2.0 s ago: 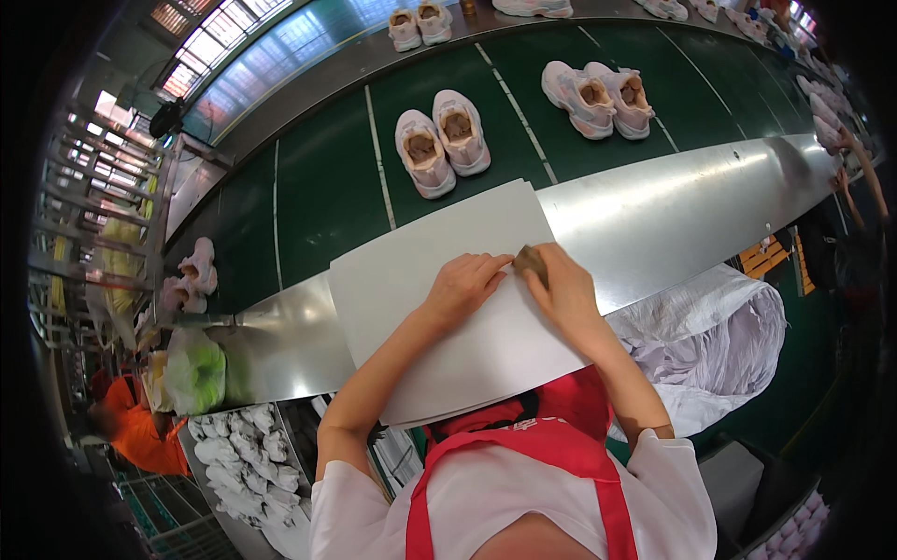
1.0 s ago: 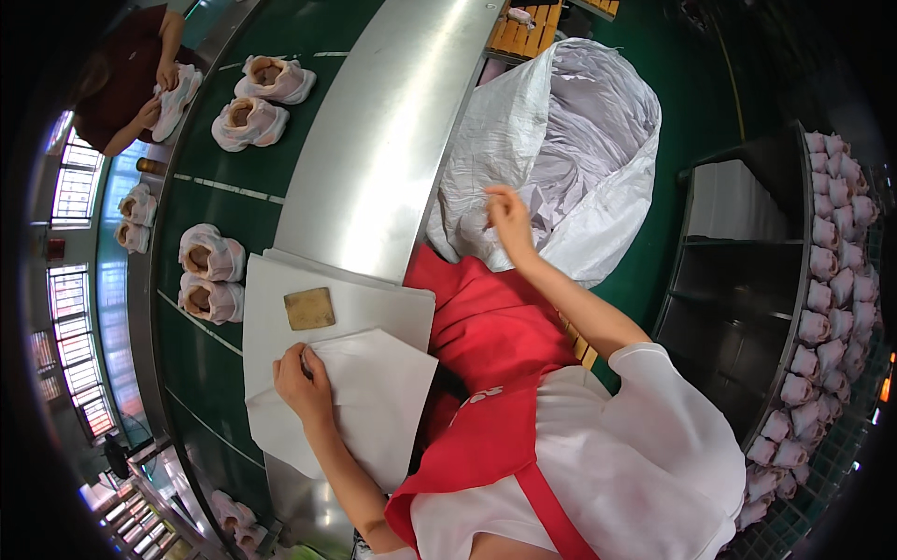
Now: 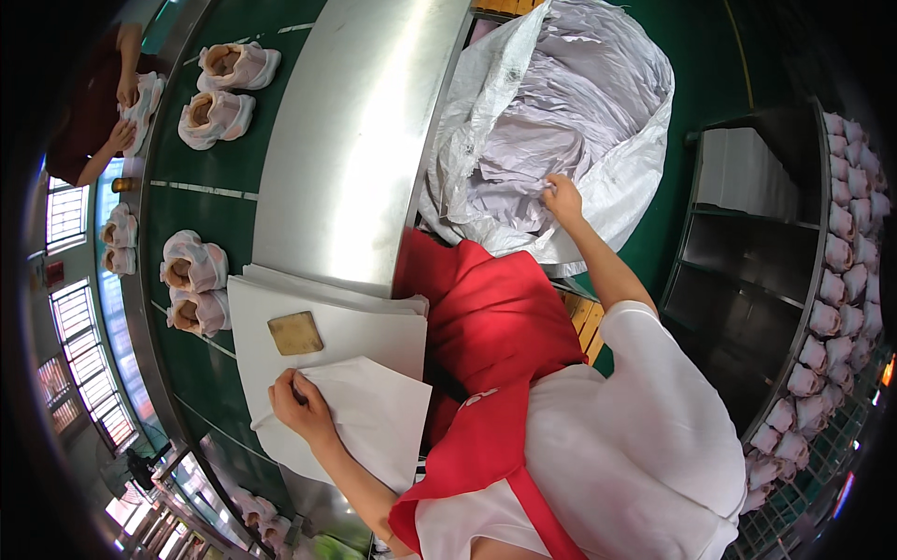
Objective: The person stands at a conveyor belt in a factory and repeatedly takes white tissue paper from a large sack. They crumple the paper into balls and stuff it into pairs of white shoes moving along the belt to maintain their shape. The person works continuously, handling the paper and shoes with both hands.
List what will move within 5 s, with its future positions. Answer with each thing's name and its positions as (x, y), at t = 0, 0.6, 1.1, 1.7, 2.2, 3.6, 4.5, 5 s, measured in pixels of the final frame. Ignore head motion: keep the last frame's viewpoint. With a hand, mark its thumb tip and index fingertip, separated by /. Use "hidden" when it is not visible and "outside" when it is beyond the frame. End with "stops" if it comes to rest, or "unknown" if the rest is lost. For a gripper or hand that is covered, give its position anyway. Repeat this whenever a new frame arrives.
white paper sheet: (353, 420) (353, 421) (352, 421) (355, 421) (356, 427) (369, 428) (293, 475) (323, 532)
lavender-white tissue paper: (521, 175) (521, 175) (527, 170) (523, 167) (510, 184) (558, 173) (220, 438) (252, 452)
left hand: (295, 375)/(293, 371) (294, 377)/(292, 371) (295, 380)/(294, 375) (296, 383)/(295, 380) (300, 386)/(297, 382) (302, 392)/(300, 389) (236, 471)/(234, 474) (234, 547)/(188, 499)
right hand: (546, 189)/(550, 181) (561, 148)/(565, 131) (550, 153)/(549, 147) (541, 184)/(544, 163) (517, 238)/(512, 216) (617, 156)/(619, 150) (173, 478)/(161, 437) (306, 500)/(231, 453)

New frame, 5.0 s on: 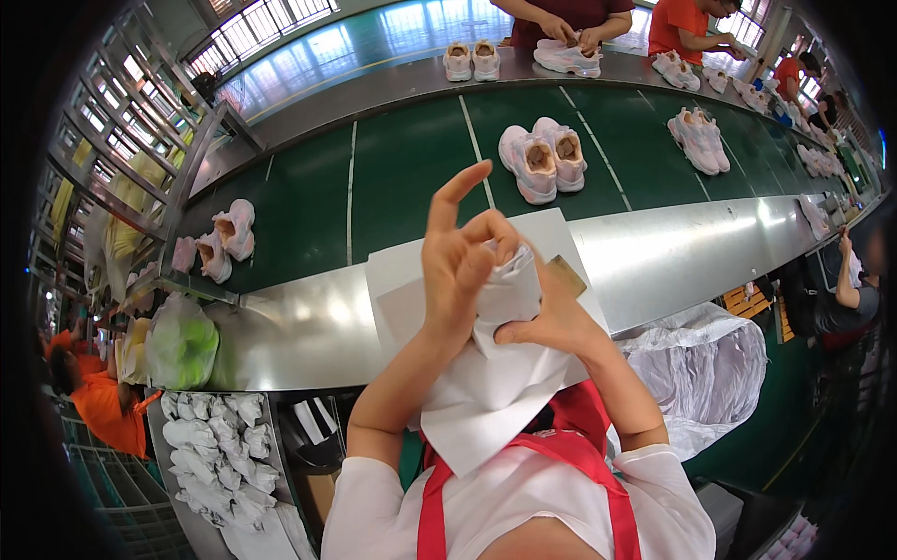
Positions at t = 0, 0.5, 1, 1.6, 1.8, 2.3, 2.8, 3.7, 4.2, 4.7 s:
small brown block: (569, 276) (569, 276) (569, 276) (569, 276) (569, 276) (569, 276) (569, 276) (569, 276) (550, 269) (529, 276)
white paper sheet: (493, 357) (572, 250) (498, 328) (479, 343) (506, 302) (503, 268) (483, 271) (447, 272) (286, 328) (271, 331)
white paper sheet: hidden hidden hidden hidden hidden hidden hidden hidden (492, 312) (496, 332)
lavender-white tissue paper: (513, 263) (536, 342) (528, 229) (514, 298) hidden hidden hidden hidden hidden hidden
left hand: (506, 250)/(486, 181) (493, 317)/(483, 276) (425, 252)/(492, 261) (515, 268)/(522, 258) (510, 255)/(515, 252) (514, 273)/(503, 238) (479, 224)/(475, 218) (465, 272)/(421, 249) (282, 288)/(257, 283) (505, 280)/(516, 273)
right hand: (491, 329)/(499, 238) (565, 220)/(590, 190) (501, 357)/(485, 361) (488, 396)/(471, 380) (498, 320)/(523, 287) (501, 289)/(519, 238) (482, 315)/(487, 263) (480, 334)/(484, 281) (542, 280)/(557, 264) (528, 284)/(529, 279)

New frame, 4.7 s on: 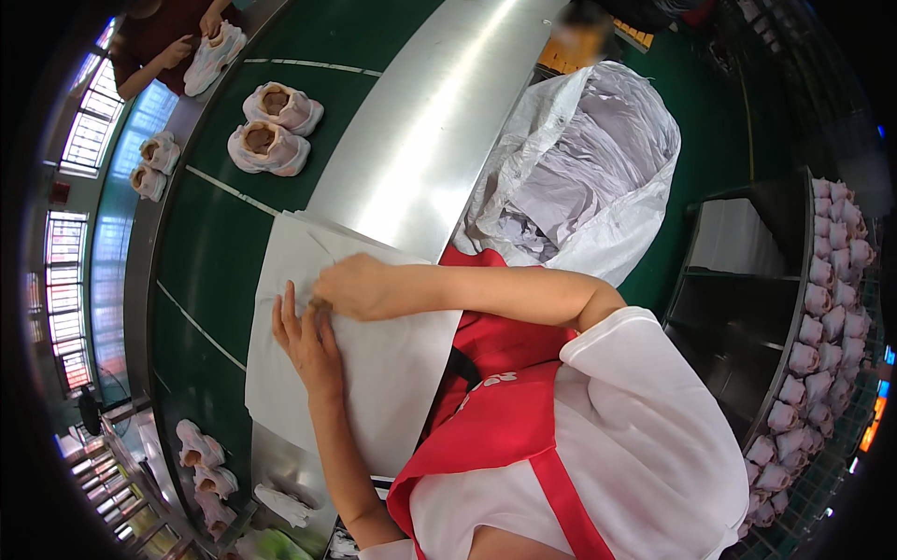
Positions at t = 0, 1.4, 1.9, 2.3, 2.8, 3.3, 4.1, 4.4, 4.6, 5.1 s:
small brown block: (321, 300) (339, 257) (338, 301) stops
white paper sheet: (357, 364) (363, 386) (391, 388) (389, 389) (390, 390) (383, 394) (313, 458) (257, 488) (284, 509) (262, 349)
lavender-white tissue paper: hidden hidden hidden (556, 198) (555, 201) (624, 196) (286, 376) (193, 390) (194, 397) (337, 364)
left hand: (316, 317)/(314, 304) (332, 326)/(331, 322) (330, 325)/(327, 334) (322, 328)/(320, 341) (320, 330)/(319, 341) (339, 332)/(328, 358) (259, 394)/(257, 413) (215, 407)/(213, 421) (233, 471)/(175, 422) (342, 386)/(263, 360)
right hand: (333, 298)/(331, 290) (343, 263)/(353, 250) (452, 182)/(448, 176) (574, 207)/(597, 206) (575, 205)/(589, 201) (641, 167)/(637, 176) (324, 376)/(283, 350) (309, 428)/(192, 336) (316, 449)/(223, 370) (259, 339)/(249, 312)

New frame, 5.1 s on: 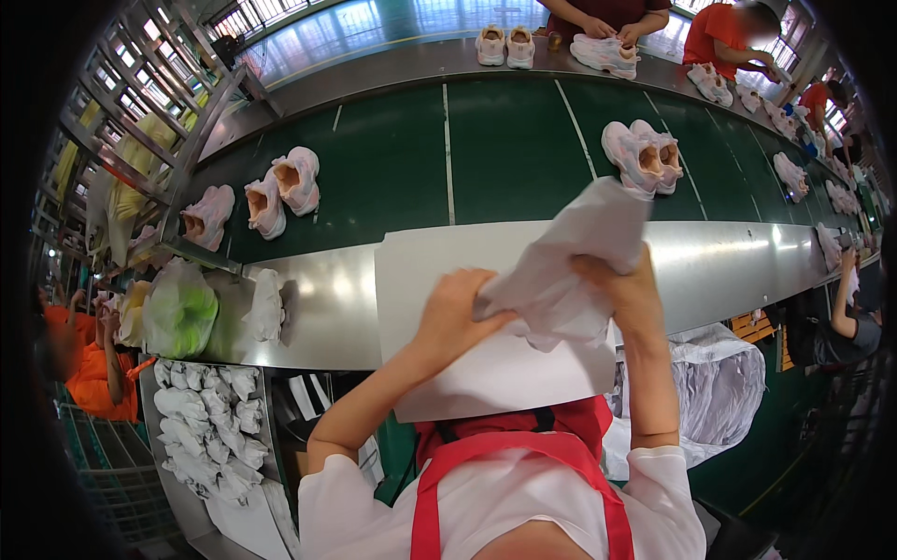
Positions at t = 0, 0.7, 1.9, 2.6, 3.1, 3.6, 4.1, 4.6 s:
small brown block: (568, 294) (568, 294) hidden hidden (564, 290) (576, 271) (576, 264) (585, 281)
white paper sheet: (575, 266) (504, 375) (486, 281) (358, 253) (276, 290) (283, 296) stops
white paper sheet: hidden hidden (480, 316) (480, 316) (480, 316) (480, 316) (489, 348) (471, 337)
left hand: (509, 332)/(488, 250) (544, 287)/(548, 278) (464, 228)/(487, 250) (379, 285)/(346, 266) (285, 295)/(257, 282) (532, 288)/(543, 270) (536, 298)/(537, 298) (523, 287)/(500, 289)
right hand: (577, 259)/(581, 239) (505, 378)/(498, 364) (497, 328)/(510, 274) (519, 306)/(529, 258) (559, 293)/(575, 266) (576, 279)/(577, 268) (564, 272)/(575, 252) (654, 404)/(660, 402)

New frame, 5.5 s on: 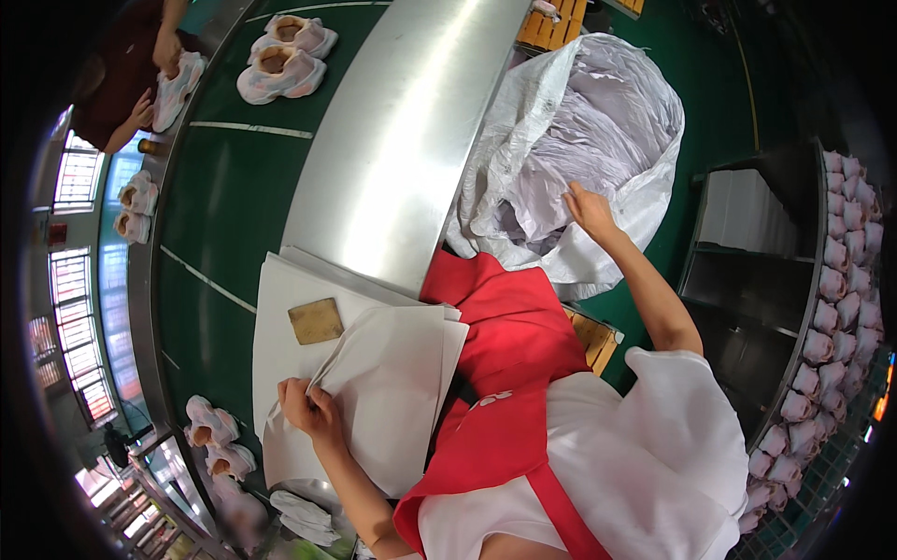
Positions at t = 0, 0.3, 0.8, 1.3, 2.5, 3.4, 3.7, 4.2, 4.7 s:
white paper sheet: (376, 392) (376, 419) (386, 414) (357, 454) (375, 421) (284, 398) (285, 410) (265, 374) (231, 350)
lavender-white tissue paper: (544, 196) (504, 171) (281, 431) (256, 471) (303, 413) hidden hidden hidden hidden
white and pink sneaker: (210, 423) (210, 423) (210, 423) (210, 423) (210, 423) (210, 423) (210, 423) (214, 401) (226, 377)
left hand: (313, 380)/(315, 390) (378, 417)/(348, 415) (301, 455)/(288, 463) (277, 530)/(233, 499) (268, 414)/(290, 370) (232, 456)/(235, 434) (225, 463)/(241, 451) (201, 404)/(192, 412) (207, 367)/(217, 360)
right hand: (566, 197)/(573, 192) (539, 145)/(539, 126) (292, 433)/(277, 423) (345, 502)/(241, 445) (369, 497)/(364, 511) (310, 470)/(259, 426) (306, 465)/(254, 428) (284, 411)/(256, 397) (240, 369)/(222, 359)

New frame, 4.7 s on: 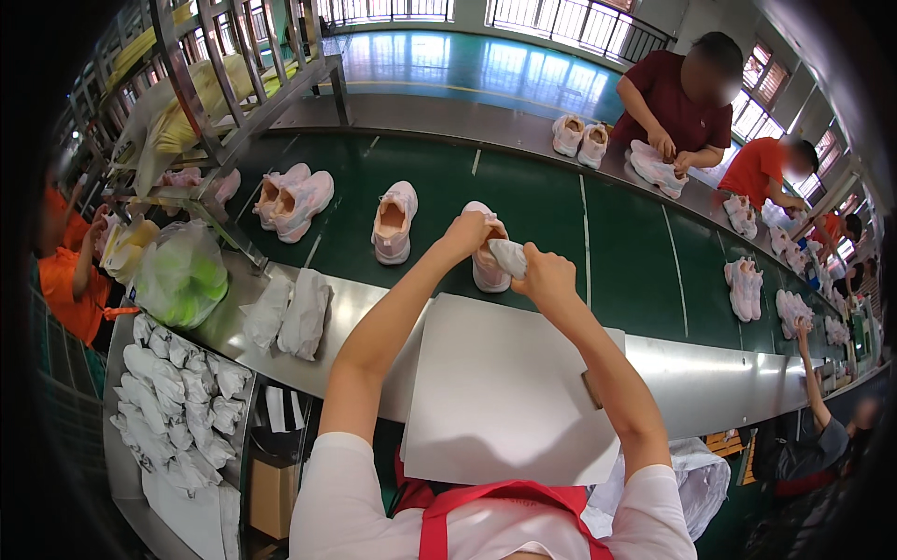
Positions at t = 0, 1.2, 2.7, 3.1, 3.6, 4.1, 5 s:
white paper sheet: (304, 314) (304, 314) (465, 265) (470, 246) (447, 235) (453, 235) hidden
white and pink sneaker: (486, 248) (521, 254) (556, 253) stops
white and pink sneaker: (394, 221) (394, 221) (421, 219) (439, 235) (438, 243) (443, 238) (500, 249)
left hand: (492, 224)/(491, 234) (518, 245)/(513, 228) (431, 229)/(431, 225) (441, 212)/(437, 209) (445, 215)/(439, 216) (443, 238)/(446, 216) (491, 243)/(491, 220)
right hand: (517, 280)/(530, 262) (536, 236)/(541, 231) (475, 304)/(488, 275) (479, 270)/(495, 259) (448, 253)/(461, 248) (453, 246)/(455, 204) (575, 336)/(586, 313)

